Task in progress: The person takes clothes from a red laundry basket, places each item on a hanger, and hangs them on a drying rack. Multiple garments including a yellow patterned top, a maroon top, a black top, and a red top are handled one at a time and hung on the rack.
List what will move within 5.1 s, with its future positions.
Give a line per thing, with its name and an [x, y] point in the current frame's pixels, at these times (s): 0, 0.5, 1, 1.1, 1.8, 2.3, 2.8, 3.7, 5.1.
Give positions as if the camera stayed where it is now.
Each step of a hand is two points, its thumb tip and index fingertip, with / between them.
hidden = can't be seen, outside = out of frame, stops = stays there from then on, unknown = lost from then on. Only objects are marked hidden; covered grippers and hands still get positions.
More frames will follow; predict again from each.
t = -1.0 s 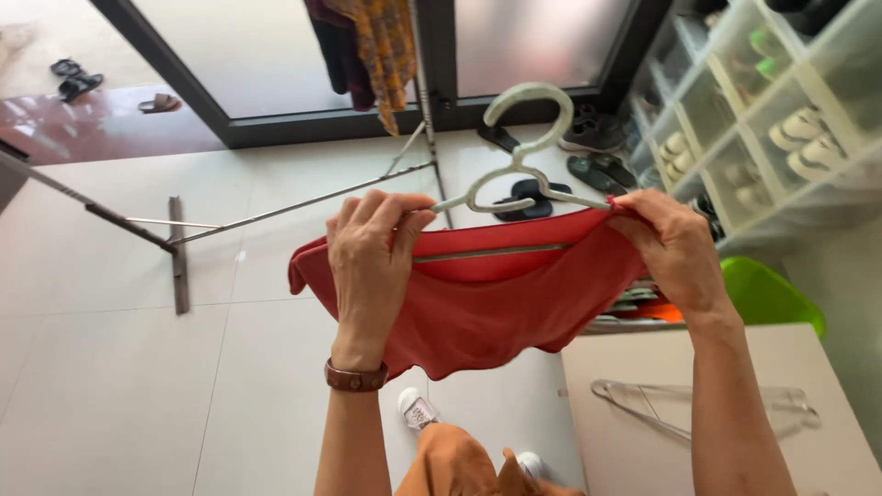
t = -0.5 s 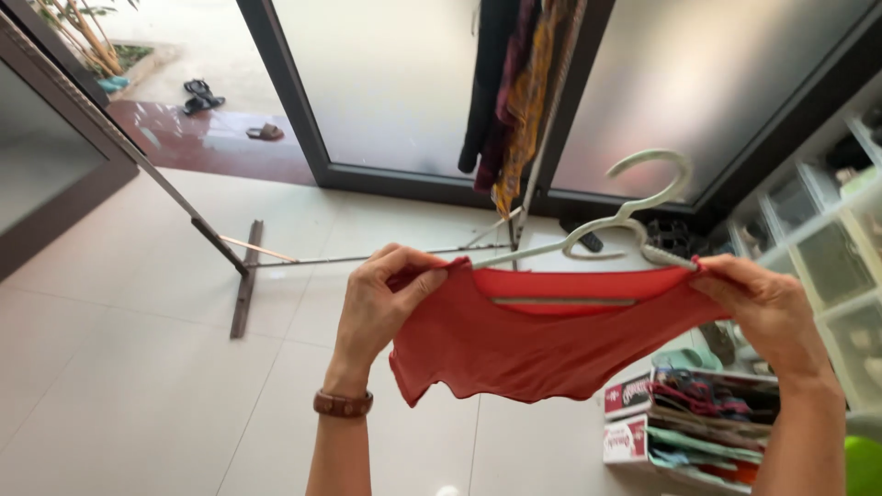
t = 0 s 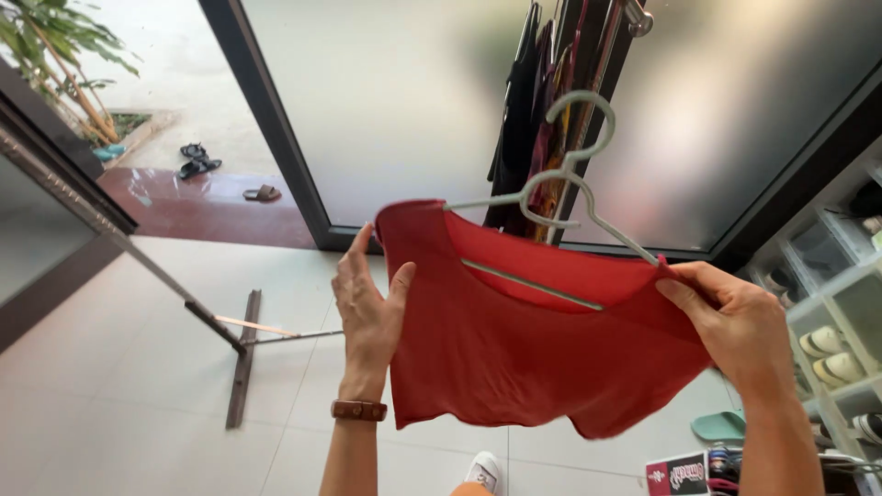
coral red short-sleeved top: [524, 342] [479, 225] [425, 123] [415, 114] [387, 77] [409, 82] [418, 73] [391, 60] hidden
pale green plastic hanger: [565, 176] [467, 61] outside outside outside outside outside outside hidden
left hand: [416, 268]/[371, 225] [419, 128]/[393, 86] [429, 46]/[421, 18] [427, 42]/[421, 17] [410, 48]/[414, 34] [399, 50]/[402, 35] [373, 57]/[379, 45] [404, 150]/[416, 141] unknown
right hand: [665, 286]/[664, 268] [535, 178]/[523, 178] [464, 66]/[462, 78] [454, 62]/[454, 73] [420, 45]/[432, 55] [492, 68]/[508, 72] [516, 104]/[536, 90] [422, 200]/[435, 188] unknown

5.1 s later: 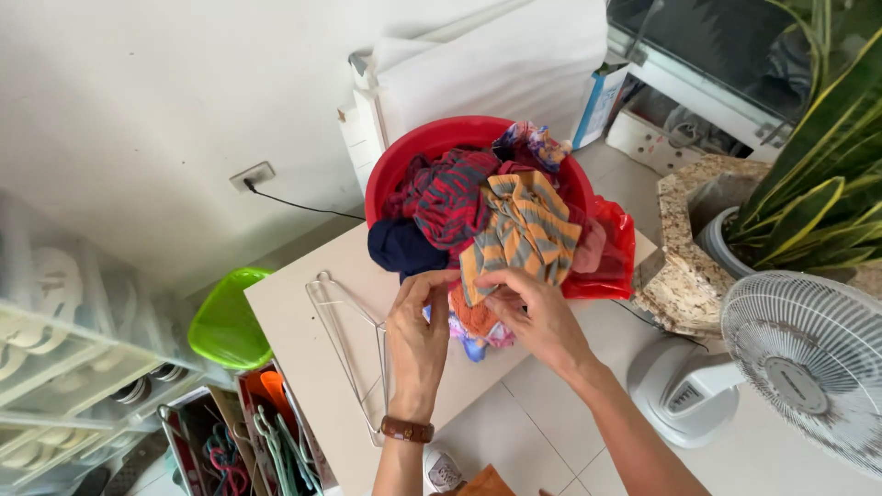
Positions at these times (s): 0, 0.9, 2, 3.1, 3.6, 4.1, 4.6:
orange and grey striped garment: [524, 231] [519, 226] [494, 160] [475, 158] [511, 116] stops
crimson garment: hidden [562, 161] [562, 161] [538, 141] [585, 27] [581, 58] [520, 161]
red and dark grey striped garment: [448, 196] [448, 196] [437, 139] [429, 136] stops
left hand: [445, 296]/[455, 276] [539, 231]/[495, 165] [475, 172]/[457, 151] [440, 184]/[431, 177] [591, 123]/[539, 80] [498, 116]/[496, 112] [558, 176]/[527, 172]
right hand: [487, 306]/[481, 286] [531, 207]/[536, 163] [519, 152]/[512, 117] [541, 165]/[546, 161] [601, 5]/[570, 12] outside/[604, 2] [541, 133]/[538, 125]

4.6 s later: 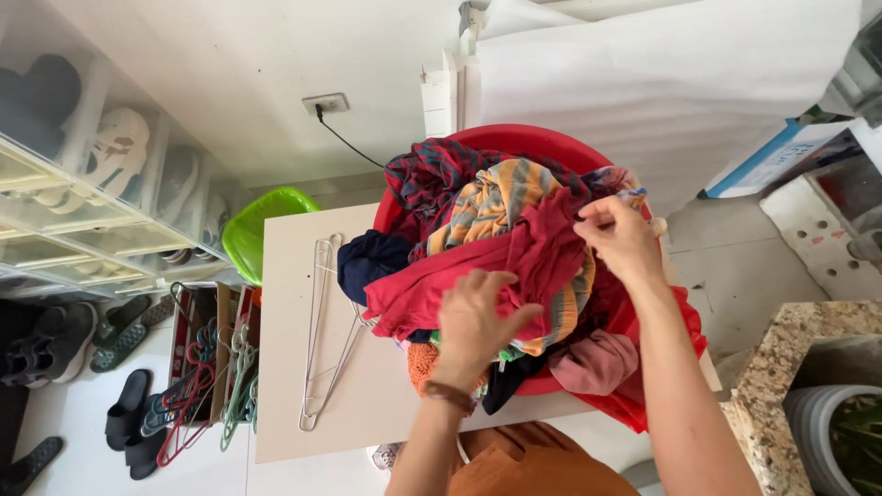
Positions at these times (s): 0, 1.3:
crimson garment: [503, 269] [535, 89]
left hand: [542, 312]/[513, 281] [311, 46]/outside
right hand: [581, 229]/[585, 216] [752, 40]/[783, 20]

